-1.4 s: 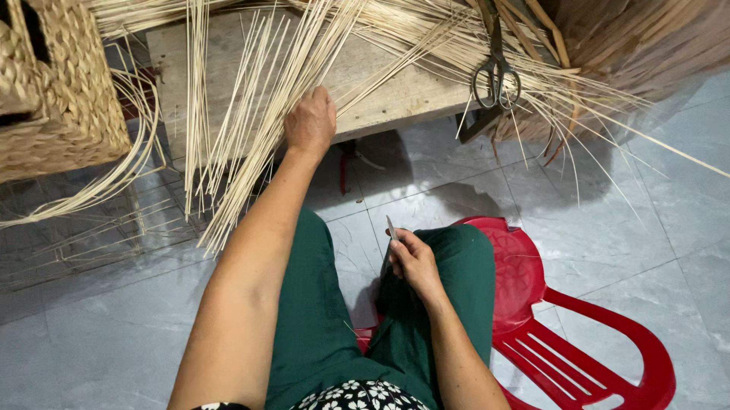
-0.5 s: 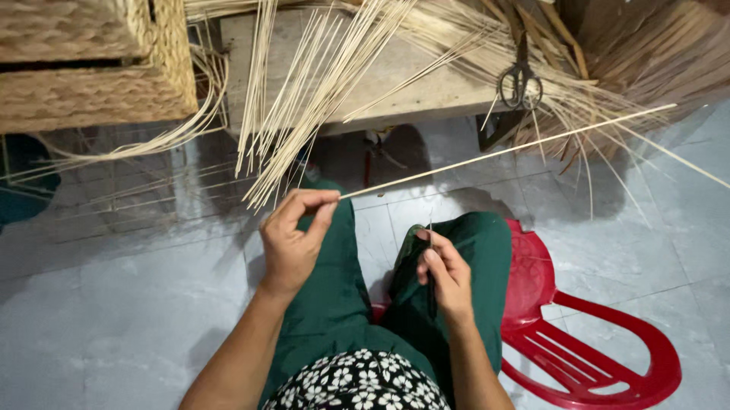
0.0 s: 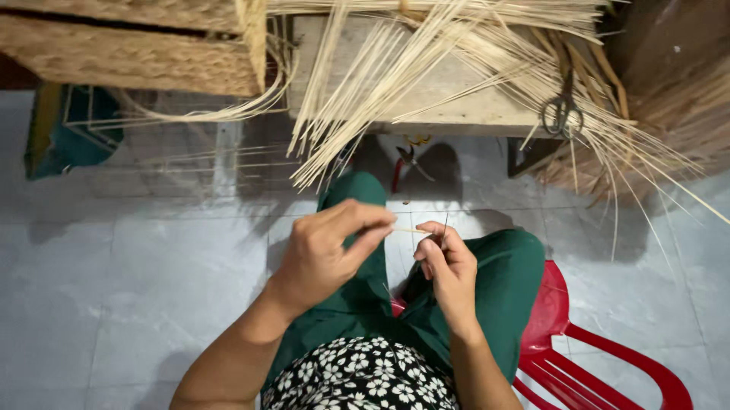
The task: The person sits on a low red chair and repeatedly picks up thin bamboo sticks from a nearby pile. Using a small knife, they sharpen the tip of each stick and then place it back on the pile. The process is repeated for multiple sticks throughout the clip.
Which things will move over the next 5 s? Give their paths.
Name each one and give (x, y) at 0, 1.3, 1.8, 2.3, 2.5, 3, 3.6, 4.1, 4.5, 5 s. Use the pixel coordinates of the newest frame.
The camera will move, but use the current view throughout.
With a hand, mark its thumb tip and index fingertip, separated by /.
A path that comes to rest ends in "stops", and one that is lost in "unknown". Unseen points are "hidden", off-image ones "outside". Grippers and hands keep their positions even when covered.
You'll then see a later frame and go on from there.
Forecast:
small knife with black handle: (435, 260) hidden hidden (457, 280) (469, 303) (477, 313) (488, 326) (481, 325) (477, 318) (477, 316)
thin bamboo stick: (405, 230) (285, 294) (304, 293) (320, 292) (337, 279) (353, 273) (362, 271) stops
left hand: (387, 233)/(388, 219) (389, 258)/(393, 246) unknown

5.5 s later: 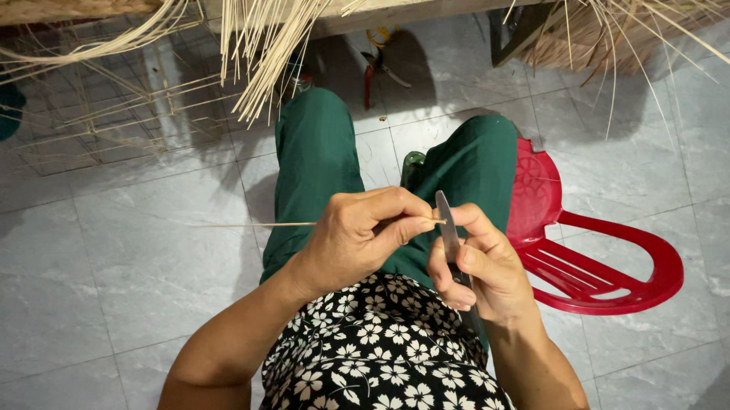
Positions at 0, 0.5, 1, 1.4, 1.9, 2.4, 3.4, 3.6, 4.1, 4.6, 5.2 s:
small knife with black handle: (455, 257) (465, 263) (457, 259) (456, 253) (454, 254) (476, 243) (461, 257) (457, 255) (442, 241) (442, 236) (467, 235)
thin bamboo stick: (315, 223) (320, 231) (319, 229) (320, 235) (312, 230) (297, 234) (317, 218) (317, 218) (342, 221) (403, 219) (517, 140)
left hand: (426, 222)/(426, 218) (432, 219)/(433, 214) (428, 220)/(428, 217) (426, 215)/(425, 214) (425, 215)/(422, 215) (413, 219)/(414, 216) (433, 218)/(430, 218) (433, 219)/(431, 220) (422, 218)/(426, 219) (411, 220)/(414, 220) (420, 261)/(421, 266)
right hand: (469, 249)/(442, 215) (483, 250)/(445, 217) (473, 248)/(448, 217) (469, 244)/(440, 210) (466, 241)/(439, 210) (490, 241)/(451, 195) (478, 248)/(451, 227) (473, 243)/(454, 224) (462, 238)/(441, 213) (459, 241)/(440, 223) (449, 243)/(477, 214)

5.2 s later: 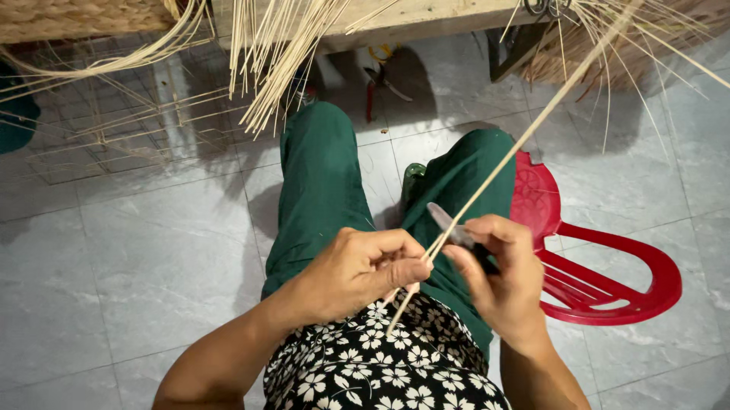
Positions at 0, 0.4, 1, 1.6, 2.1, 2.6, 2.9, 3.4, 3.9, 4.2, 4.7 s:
small knife with black handle: (468, 240) (476, 227) (508, 199) (560, 178) (434, 205) (426, 203) (419, 206) (414, 218) (410, 222) (412, 220) (432, 205)
thin bamboo stick: (516, 148) (525, 149) (455, 210) (389, 176) (446, 148) (418, 165) (429, 145) (282, 30) outside hidden hidden
thin bamboo stick: hidden hidden hidden hidden hidden hidden hidden hidden hidden outside (504, 104)
left hand: (422, 265)/(423, 271) (398, 274)/(394, 288) (344, 300)/(343, 316) (304, 285)/(316, 284) (364, 249)/(361, 247) (354, 230)/(354, 228) (366, 241)/(365, 242) (266, 106)/(271, 107) (269, 52)/(266, 52) (270, 53)/(286, 56) (372, 216)/(385, 212)
right hand: (450, 248)/(478, 220) (469, 219)/(470, 184) (504, 182)/(499, 166) (570, 152)/(557, 135) (417, 182)/(414, 188) (410, 179)/(408, 179) (410, 168)/(408, 174) (400, 192)/(394, 186) (396, 204)/(391, 201) (400, 197)/(392, 195) (437, 172)/(413, 156)

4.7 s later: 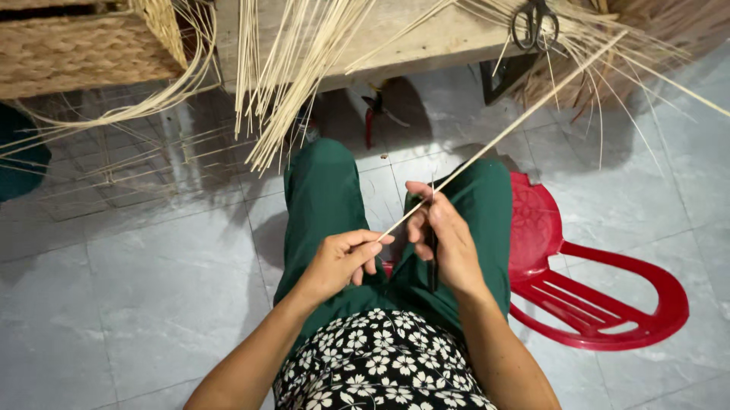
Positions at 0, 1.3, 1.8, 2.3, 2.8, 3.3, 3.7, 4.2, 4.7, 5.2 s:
small knife with black handle: (433, 237) (460, 266) (466, 273) (466, 284) (457, 299) (456, 299) (450, 294) (451, 288) (469, 286) (651, 325)
thin bamboo stick: (497, 139) (400, 236) (385, 260) (383, 265) (384, 268) (380, 266) (386, 255) (386, 253) (423, 243) (617, 270)
left hand: (376, 248)/(389, 243) (407, 242)/(420, 230) (420, 249)/(430, 232) (424, 254)/(437, 234) (424, 253)/(435, 235) (426, 252)/(439, 234) (422, 244)/(437, 228) (423, 242)/(434, 229) (425, 247)/(433, 231) (380, 260)/(394, 249)
right hand: (437, 206)/(413, 190) (460, 251)/(455, 198) (481, 256)/(449, 212) (482, 267)/(459, 217) (475, 273)/(451, 234) (475, 271)/(454, 235) (465, 266)/(451, 230) (468, 257)/(444, 232) (485, 252)/(469, 218) (665, 335)/(695, 298)

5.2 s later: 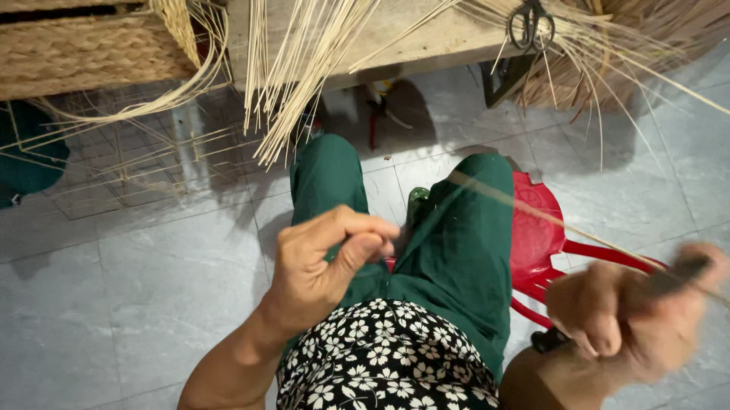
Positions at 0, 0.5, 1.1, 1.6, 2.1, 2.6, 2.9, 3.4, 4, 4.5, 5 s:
small knife with black handle: (639, 294) (445, 253) (527, 184) (592, 173) (466, 230) (444, 222) (434, 221) (384, 207) (404, 243) (408, 239) (433, 206)
thin bamboo stick: (605, 244) (503, 126) (505, 180) (455, 216) (438, 150) (420, 138) (378, 129) (340, 116) (247, 39) hidden hidden
thin bamboo stick: hidden hidden hidden hidden hidden hidden hidden hidden hidden (253, 28) (468, 108)
left hand: (378, 237)/(390, 229) (411, 262)/(403, 245) (357, 276)/(349, 277) (299, 299)/(297, 295) (343, 263)/(347, 260) (362, 259)/(364, 258) (357, 259)/(357, 235) (360, 242)/(365, 245) (251, 98)/(242, 102) (248, 87)/(233, 86) (359, 213)/(362, 207)
right hand: (652, 302)/(678, 265) (426, 255)/(429, 227) (517, 178)/(560, 134) (589, 157)/(630, 119) (454, 203)/(437, 194) (428, 190)/(423, 199) (412, 193)/(409, 198) (356, 187)/(357, 194) (384, 219)/(377, 217) (390, 218)/(384, 217) (426, 176)/(416, 163)

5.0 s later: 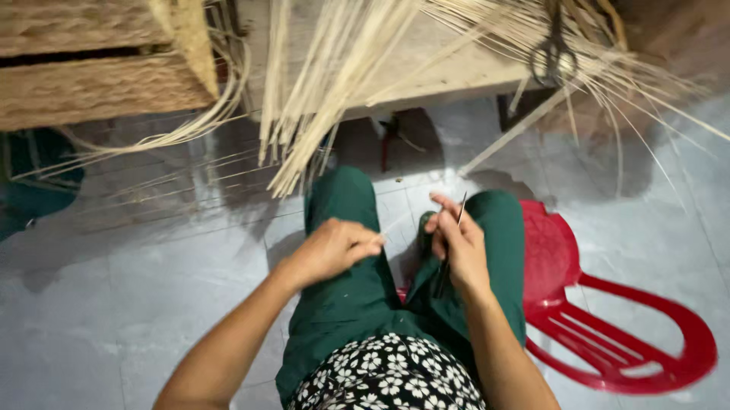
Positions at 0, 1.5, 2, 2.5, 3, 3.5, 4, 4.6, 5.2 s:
small knife with black handle: (451, 246) (504, 256) (460, 289) (423, 308) (473, 339) (466, 338) (463, 331) (460, 330) (465, 323)
thin bamboo stick: (490, 150) (447, 240) (448, 233) (254, 295) (324, 325) (329, 322) (339, 312) (349, 307) (356, 304)
left hand: (375, 251)/(379, 243) (384, 264)/(385, 251) (366, 249)/(371, 234) outside/(280, 397) (429, 293)/(442, 279) (436, 289)/(447, 275) (440, 281)/(448, 271) (442, 279)/(451, 268) (448, 276)/(457, 268)
right hand: (445, 215)/(434, 200) (488, 223)/(481, 218) (467, 242)/(437, 227) (418, 290)/(401, 273) (491, 326)/(462, 265) (486, 320)/(460, 266) (483, 313)/(461, 260) (481, 313)/(460, 256) (485, 305)/(461, 264)

